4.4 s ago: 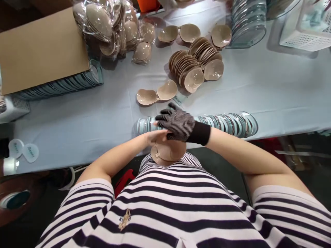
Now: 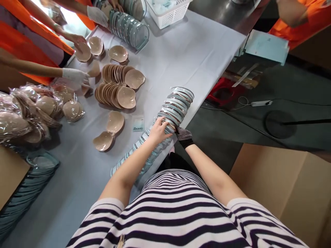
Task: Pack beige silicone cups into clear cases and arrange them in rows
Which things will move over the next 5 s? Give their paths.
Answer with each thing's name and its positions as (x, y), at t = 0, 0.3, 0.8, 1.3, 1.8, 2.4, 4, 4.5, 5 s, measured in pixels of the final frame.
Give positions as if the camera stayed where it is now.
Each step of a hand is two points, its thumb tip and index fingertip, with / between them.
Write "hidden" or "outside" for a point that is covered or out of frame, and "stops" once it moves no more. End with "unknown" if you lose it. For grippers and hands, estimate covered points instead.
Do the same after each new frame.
beige silicone cup pair: (110, 132) (110, 132) (110, 132) (113, 132) (104, 128) (146, 166) (141, 184) (141, 178) (145, 173)
left hand: (170, 134)/(169, 124) (171, 132)/(168, 127) (147, 132)/(148, 127) (120, 131)/(112, 126) (107, 133)/(108, 130) (136, 163)/(139, 165) (140, 172)/(143, 175) (140, 165)/(145, 166) (138, 163)/(139, 160)
right hand: (175, 130)/(174, 128) (177, 132)/(173, 132) (166, 121)/(167, 121) (117, 120)/(113, 115) (104, 116)/(105, 118) (139, 156)/(142, 157) (141, 170)/(146, 166) (142, 166)/(146, 163) unknown

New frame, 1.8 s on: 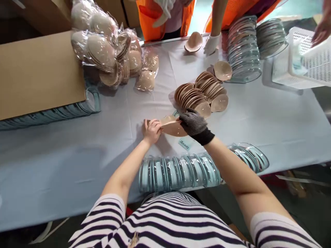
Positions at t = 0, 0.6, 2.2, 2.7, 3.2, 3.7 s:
beige silicone cup pair: (167, 126) (201, 213) (199, 240) (191, 224) (182, 209) (186, 202)
left hand: (162, 129)/(163, 127) (197, 205)/(195, 206) (212, 233)/(205, 231) (205, 215)/(199, 212) (185, 196)/(183, 189) (190, 183)/(191, 192)
right hand: (182, 120)/(178, 120) (198, 196)/(196, 196) (211, 228)/(206, 219) (203, 215)/(199, 209) unknown

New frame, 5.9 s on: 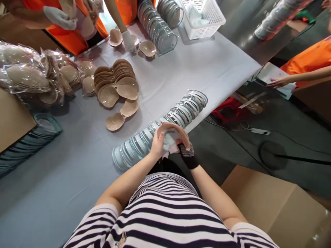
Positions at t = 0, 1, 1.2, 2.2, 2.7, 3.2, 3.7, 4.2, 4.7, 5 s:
beige silicone cup pair: (123, 116) (123, 116) (123, 116) (123, 116) (123, 116) (123, 116) (123, 116) (122, 116) (123, 127) (135, 155)
row of clear cases: (161, 130) (161, 130) (161, 130) (161, 130) (161, 130) (161, 130) (170, 121) (163, 124) stops
left hand: (162, 131)/(163, 126) (167, 135)/(170, 125) (169, 135)/(171, 125) (168, 134)/(170, 130) (171, 130)/(165, 128) (172, 129)/(167, 127) (126, 147)/(123, 143) (120, 129)/(115, 122) (117, 121)/(122, 124) (128, 146)/(132, 152)

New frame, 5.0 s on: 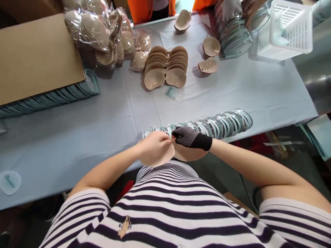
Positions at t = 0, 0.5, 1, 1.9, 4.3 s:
beige silicone cup pair: (173, 152) (184, 169) (186, 177) (185, 171) (149, 123)
left hand: (170, 141)/(169, 147) (182, 163)/(181, 166) (182, 165)/(179, 167) (187, 164)/(183, 167) (147, 119)/(148, 119)
right hand: (174, 139)/(172, 140) (184, 150)/(184, 150) (183, 165)/(184, 164) (185, 161)/(183, 160) unknown

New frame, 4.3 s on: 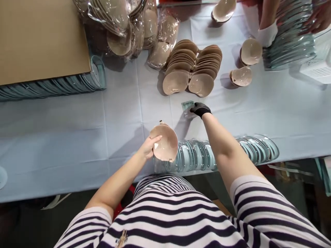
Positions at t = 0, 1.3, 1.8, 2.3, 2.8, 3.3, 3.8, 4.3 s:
beige silicone cup pair: (164, 143) (203, 184) (208, 172) (206, 166) (206, 163) hidden hidden hidden
row of clear cases: (215, 154) (215, 154) (215, 154) (215, 154) (215, 154) (215, 154) (215, 154) (210, 158)
left hand: (162, 137)/(162, 134) (193, 193)/(192, 174) (206, 164)/(206, 161) (202, 166)/(211, 158) (203, 168)/(208, 161) (205, 169)/(207, 161) (209, 168)/(206, 161) (189, 174)/(199, 160)

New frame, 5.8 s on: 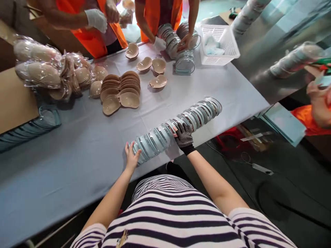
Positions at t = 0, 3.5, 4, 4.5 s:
row of clear cases: (177, 128) (186, 121) stops
bunch of teal sachets: hidden (215, 45) (194, 59) (160, 82)

